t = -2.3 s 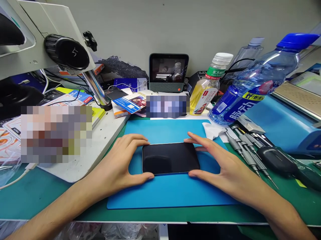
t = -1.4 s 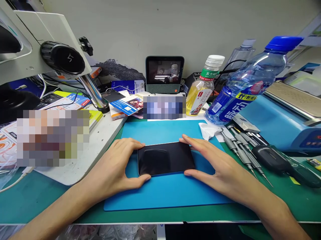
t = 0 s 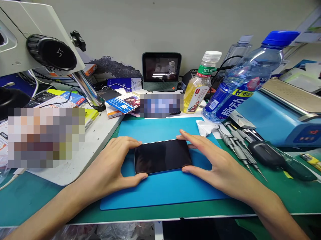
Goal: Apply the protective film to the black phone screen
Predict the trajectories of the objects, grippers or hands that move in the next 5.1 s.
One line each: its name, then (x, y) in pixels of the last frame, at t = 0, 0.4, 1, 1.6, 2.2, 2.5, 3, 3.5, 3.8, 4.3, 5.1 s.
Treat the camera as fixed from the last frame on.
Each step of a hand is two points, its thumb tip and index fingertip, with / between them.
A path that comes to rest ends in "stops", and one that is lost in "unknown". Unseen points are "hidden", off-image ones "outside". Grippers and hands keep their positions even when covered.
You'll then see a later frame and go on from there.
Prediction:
left hand: (142, 170)/(140, 146) (142, 170)/(141, 146) (142, 171)/(141, 146) (143, 170)/(141, 146) (143, 171)/(141, 146) (142, 171)/(141, 145) (143, 171)/(140, 145) (143, 170)/(141, 146) (142, 171)/(141, 145) (143, 171)/(142, 146) (135, 168)/(143, 145)
right hand: (185, 165)/(181, 132) (185, 166)/(181, 132) (185, 166)/(178, 135) (186, 167)/(177, 137) (185, 166)/(178, 136) (185, 165)/(178, 135) (186, 166)/(180, 132) (186, 165)/(183, 128) (186, 166)/(182, 130) (180, 180)/(171, 138) (149, 206)/(133, 173)

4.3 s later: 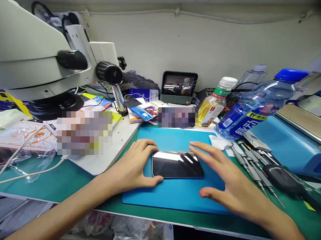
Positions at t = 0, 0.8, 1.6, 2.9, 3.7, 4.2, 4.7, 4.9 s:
left hand: (159, 176)/(160, 153) (151, 173)/(160, 152) (159, 180)/(164, 148) (160, 178)/(158, 152) (160, 177)/(157, 154) (162, 181)/(155, 151) stops
right hand: (195, 190)/(189, 150) (167, 208)/(153, 176) (170, 209)/(158, 182) (178, 181)/(167, 176) (170, 189)/(156, 161) (170, 181)/(156, 153) (164, 177)/(154, 155) (170, 166)/(159, 154)

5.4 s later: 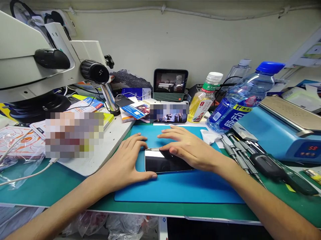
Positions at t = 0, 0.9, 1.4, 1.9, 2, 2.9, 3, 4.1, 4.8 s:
right hand: (169, 149)/(158, 151) (166, 142)/(167, 146) (167, 142)/(165, 145) (170, 146)/(166, 144) (172, 146)/(167, 143) (181, 139)/(175, 138) (181, 139)/(175, 138) (180, 137)/(175, 138) (192, 141)/(183, 139)

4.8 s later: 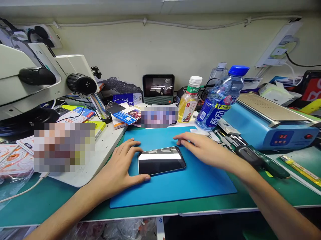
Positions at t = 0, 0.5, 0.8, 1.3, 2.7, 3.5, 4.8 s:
right hand: (180, 140)/(173, 139) (189, 162)/(184, 152) (189, 169)/(185, 166) (184, 167)/(178, 156) (190, 170)/(182, 167) (179, 165)/(173, 147) (186, 172)/(180, 163)

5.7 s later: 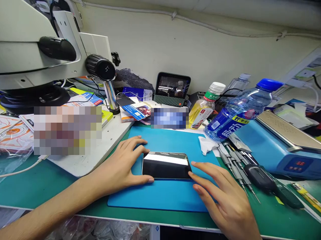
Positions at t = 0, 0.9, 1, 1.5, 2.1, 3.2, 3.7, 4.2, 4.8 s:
right hand: (196, 184)/(189, 174) (198, 179)/(190, 172) (198, 179)/(190, 171) (200, 179)/(190, 176) (200, 176)/(189, 172) (191, 175)/(186, 162) (193, 174)/(189, 161) (186, 175)/(184, 156) (199, 181)/(191, 174)

